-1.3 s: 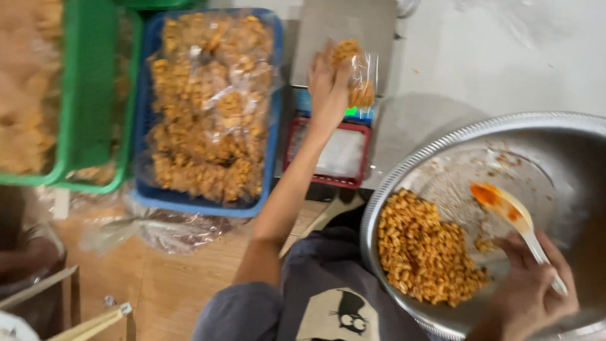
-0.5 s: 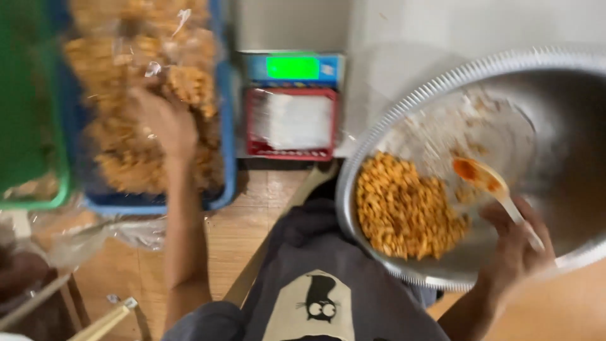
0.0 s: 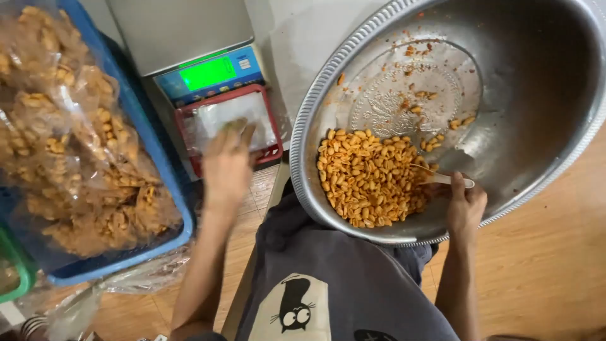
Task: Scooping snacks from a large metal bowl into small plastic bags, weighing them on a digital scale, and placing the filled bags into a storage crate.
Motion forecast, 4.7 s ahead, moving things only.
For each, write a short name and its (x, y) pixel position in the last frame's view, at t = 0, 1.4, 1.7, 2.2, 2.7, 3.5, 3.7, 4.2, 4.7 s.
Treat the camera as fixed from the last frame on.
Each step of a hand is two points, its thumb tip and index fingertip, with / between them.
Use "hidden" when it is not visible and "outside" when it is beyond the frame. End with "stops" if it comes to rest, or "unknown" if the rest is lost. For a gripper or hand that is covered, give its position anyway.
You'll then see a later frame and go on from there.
white plastic spoon: (428, 176) (502, 152) (430, 158) (391, 149) (404, 164) (470, 156) (458, 146) (388, 159) (417, 158)
small clear snack bag: (227, 121) (327, 119) (176, 4) (170, 6) (170, 6) (170, 6) (170, 6) outside (258, 110)
small clear snack bag: hidden hidden hidden (234, 123) (251, 140) (345, 162) (247, 113) (183, 16) (183, 16)
left hand: (258, 146)/(249, 125) (332, 135)/(302, 65) (155, 9)/outside (247, 143)/(246, 128) (266, 153)/(257, 150) (352, 180)/(335, 103) (233, 96)/(258, 93) outside (211, 113)/(247, 133)
right hand: (455, 170)/(448, 188) (537, 187)/(524, 176) (444, 149)/(432, 157) (433, 148)/(412, 142) (448, 165)/(427, 160) (503, 211)/(498, 188) (493, 181)/(487, 159) (421, 160)/(405, 159) (461, 163)/(442, 157)

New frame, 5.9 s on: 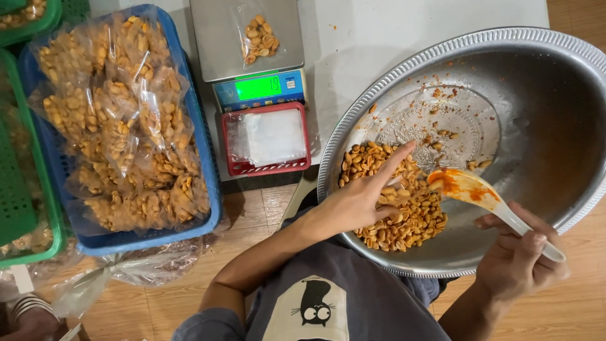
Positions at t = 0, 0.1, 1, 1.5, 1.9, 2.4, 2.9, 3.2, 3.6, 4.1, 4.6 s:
white plastic spoon: (481, 195) (482, 194) (439, 186) (431, 185) (436, 187) (472, 217) (411, 186) (420, 185) (437, 202) (507, 203) (417, 181)
small clear snack bag: (400, 188) (399, 187) (193, 46) (109, 123) (103, 112) hidden hidden hidden hidden hidden hidden
small clear snack bag: (258, 36) (258, 36) (202, 42) (155, 103) (155, 103) hidden hidden hidden hidden hidden hidden
small clear snack bag: hidden hidden hidden hidden hidden hidden (273, 136) (288, 147) (376, 170) (345, 123) (253, 43)
left hand: (396, 216)/(408, 146) (397, 216)/(407, 145) (166, 40)/(150, 26) (140, 148)/(94, 114) (116, 121)/(77, 112) (206, 130)/(170, 128) (286, 154)/(286, 150) (291, 156)/(279, 152) (400, 205)/(395, 191) (342, 129)/(341, 88) (283, 99)/(276, 68)
right hand: (536, 232)/(514, 210) (537, 231)/(516, 210) (467, 200)/(460, 188) (460, 197)/(452, 184) (465, 199)/(456, 186) (496, 219)/(489, 219) (444, 190)/(430, 191) (465, 196)/(447, 185) (476, 214)/(455, 205) (527, 214)/(510, 221) (457, 185)/(440, 183)

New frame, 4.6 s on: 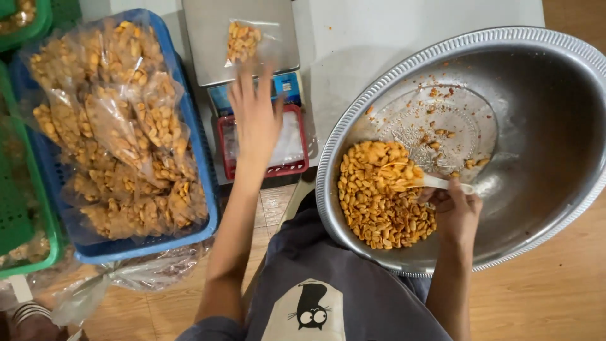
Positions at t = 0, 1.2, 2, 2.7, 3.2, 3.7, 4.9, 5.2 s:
white plastic spoon: (415, 179) (446, 192) (471, 167) (440, 168) (453, 159) (499, 152) (408, 173) (426, 182)
small clear snack bag: (249, 43) (249, 43) (249, 43) (214, 38) (394, 176) (116, 127) hidden hidden
small clear snack bag: hidden (351, 165) (299, 118) (266, 41) stops
small clear snack bag: hidden hidden hidden hidden hidden hidden (277, 145) (348, 148)
left hand: (279, 99)/(271, 68) (344, 179)/(330, 175) (301, 115)/(301, 90) (252, 29)/(170, 3) (396, 215)/(386, 122) (89, 135)/(102, 121) (284, 154)/(276, 149) (340, 180)/(343, 176)
right hand: (454, 182)/(437, 180) (491, 199)/(469, 201) (502, 198)/(494, 182) (475, 178)/(459, 175) (500, 221)/(494, 191) (532, 207)/(505, 186) (450, 180)/(431, 171) (470, 190)/(452, 187)

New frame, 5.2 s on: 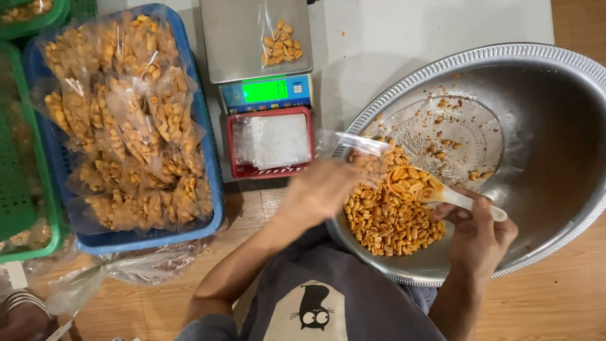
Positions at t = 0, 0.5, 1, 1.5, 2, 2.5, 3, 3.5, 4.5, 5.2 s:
white plastic spoon: (432, 189) (466, 195) (418, 174) (442, 176) (463, 172) (453, 177) (458, 174) (462, 218) (418, 193) (491, 206)
small clear snack bag: (280, 42) (280, 42) (280, 46) (296, 91) (389, 175) (280, 36) (44, 116) hidden hidden hidden
small clear snack bag: (355, 152) (382, 164) (284, 36) (276, 43) (276, 43) (276, 43) outside hidden hidden hidden
small clear snack bag: hidden hidden hidden hidden hidden hidden hidden hidden (342, 172) (334, 129)
left hand: (345, 183)/(349, 179) (388, 180)/(387, 115) (268, 21)/(272, 15) (315, 96)/(248, 72) (390, 206)/(390, 120) (266, 17)/(274, 18) (29, 113)/(34, 120) (193, 135)/(175, 131) (321, 171)/(326, 175) (324, 129)/(330, 111)
right hand: (475, 200)/(457, 196) (474, 252)/(487, 233) (445, 187)/(433, 176) (481, 195)/(463, 184) (501, 233)/(496, 203) (486, 210)/(478, 193) (492, 202)/(481, 184) (487, 217)/(474, 225) (460, 199)/(442, 196) (517, 218)/(494, 220)

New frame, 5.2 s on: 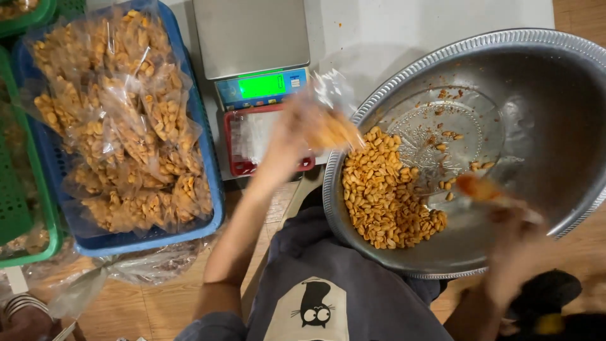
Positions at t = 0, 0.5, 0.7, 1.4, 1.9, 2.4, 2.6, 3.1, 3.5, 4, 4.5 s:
white plastic spoon: (490, 194) (399, 177) (408, 180) (421, 194) (464, 166) (388, 175) (383, 178) (414, 179) (413, 182) (500, 210) (531, 196)
small clear snack bag: (331, 118) (240, 23) (240, 23) (240, 23) (240, 23) outside outside outside (271, 152) (403, 187) (246, 77)
small clear snack bag: hidden hidden (274, 132) (369, 160) (332, 138) (276, 37) stops
left hand: (321, 119)/(327, 100) (281, 89)/(269, 61) (285, 148)/(284, 141) (357, 181)/(358, 180) (338, 148)/(327, 99) (261, 12)/outside (262, 18)/(275, 22) outside (272, 162)/(261, 116) (392, 204)/(396, 155) (228, 67)/(237, 82)
right hand: (517, 205)/(494, 208) (434, 181)/(413, 180) (449, 184)/(430, 176) (468, 202)/(447, 199) (481, 218)/(487, 194) (419, 179)/(403, 174) (409, 181)/(391, 185) (455, 186)/(434, 179) (451, 193)/(430, 185) (512, 258)/(509, 237) (556, 244)/(559, 225)

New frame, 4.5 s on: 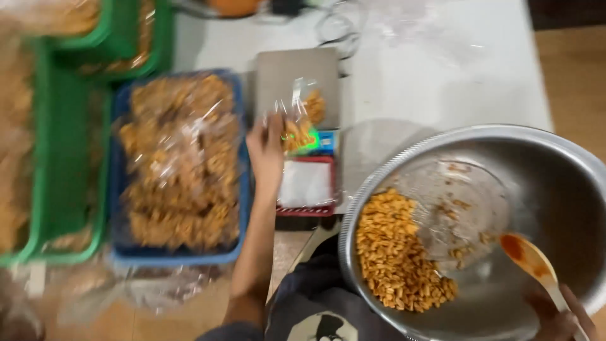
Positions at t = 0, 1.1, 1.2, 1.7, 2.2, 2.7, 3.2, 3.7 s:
white plastic spoon: (538, 267) (447, 242) (447, 243) (440, 241) (435, 224) (433, 268) (469, 233) (423, 218)
small clear snack bag: (296, 131) (305, 106) stops
small clear snack bag: (310, 102) (372, 185) (394, 223) (376, 203) (318, 143) (396, 238) (344, 176) (281, 76)
left hand: (281, 121)/(285, 133) (382, 183)/(390, 166) (405, 220)/(408, 213) (380, 182)/(388, 193) (315, 120)/(332, 127) (410, 209)/(417, 222) (336, 156)/(342, 172) (296, 81)/(277, 62)
right hand: (564, 318)/(567, 300) (476, 256)/(466, 244) (476, 257)/(466, 246) (468, 255)/(459, 245) (465, 240)/(457, 229) (451, 327)/(453, 308) (495, 265)/(491, 247) (444, 231)/(433, 232)

